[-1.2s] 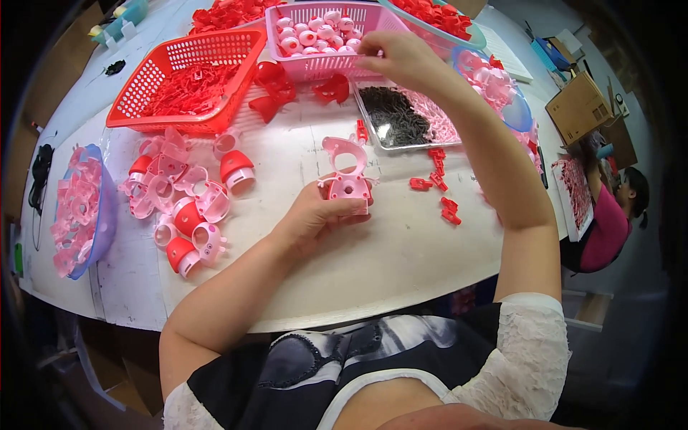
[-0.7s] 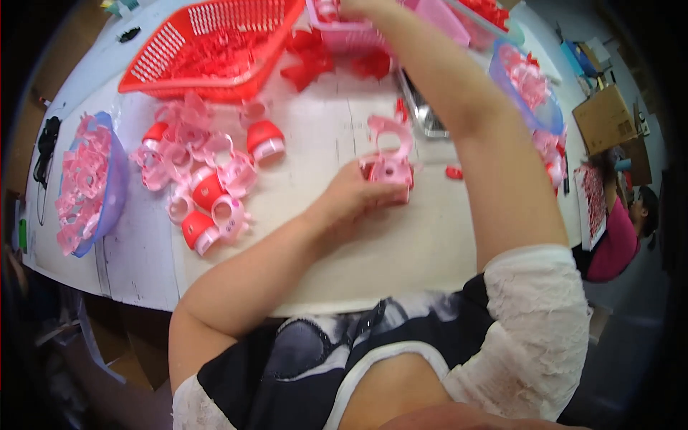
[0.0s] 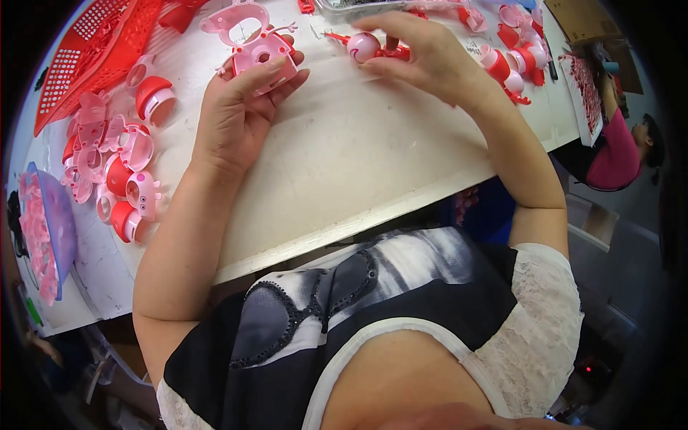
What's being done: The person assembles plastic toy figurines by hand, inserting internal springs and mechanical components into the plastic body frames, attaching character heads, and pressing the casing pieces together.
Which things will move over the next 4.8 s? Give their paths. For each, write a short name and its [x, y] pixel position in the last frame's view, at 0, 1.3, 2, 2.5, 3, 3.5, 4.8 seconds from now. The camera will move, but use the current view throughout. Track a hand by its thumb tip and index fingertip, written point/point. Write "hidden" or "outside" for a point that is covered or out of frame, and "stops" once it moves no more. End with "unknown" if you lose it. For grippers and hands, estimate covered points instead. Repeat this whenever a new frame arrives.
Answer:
pink and red toy pig body shell: [261, 54] [296, 56] [256, 48] [262, 50] [311, 64] [308, 69] [289, 59]
pink face ball with red stem: [363, 47] [344, 39] [344, 39] [344, 39] hidden hidden [368, 44]
small red plastic insert: [397, 53] outside [330, 87] [327, 102] [314, 58] [304, 72] [286, 64]
left hand: [278, 59]/[277, 38] [315, 77]/[315, 47] [274, 50]/[277, 34] [277, 57]/[276, 36] [328, 86]/[324, 59] [328, 87]/[324, 57] [301, 71]/[290, 43]
right hand: [372, 61]/[364, 28] [368, 9]/outside [349, 83]/[345, 70] [343, 97]/[333, 87] [341, 51]/[329, 37] [329, 62]/[315, 50] [368, 53]/[362, 26]

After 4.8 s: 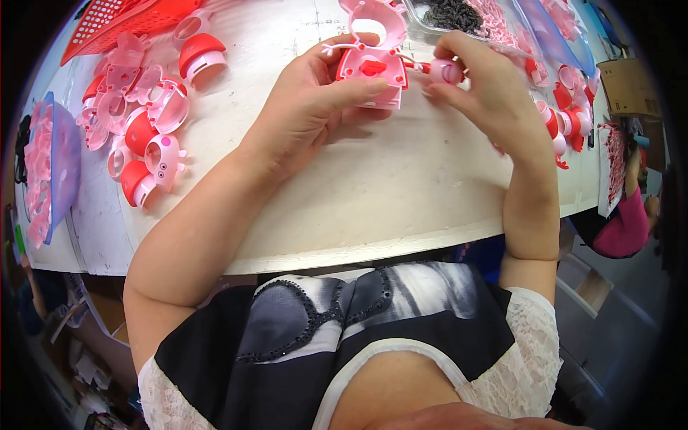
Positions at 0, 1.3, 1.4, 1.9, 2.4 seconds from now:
pink and red toy pig body shell: [373, 62] [397, 82] [397, 82] [390, 77] [397, 83]
pink face ball with red stem: [445, 71] [415, 46] [413, 47] [405, 43] [408, 54]
small red plastic insert: [372, 68] [399, 87] [399, 87] [392, 82] [399, 88]
left hand: [386, 81]/[374, 45] [409, 117]/[403, 74] [407, 116]/[402, 73] [409, 116]/[401, 64] [410, 118]/[400, 63]
right hand: [445, 81]/[448, 53] [435, 71]/[412, 37] [431, 73]/[409, 40] [423, 64]/[401, 34] [438, 58]/[423, 46]

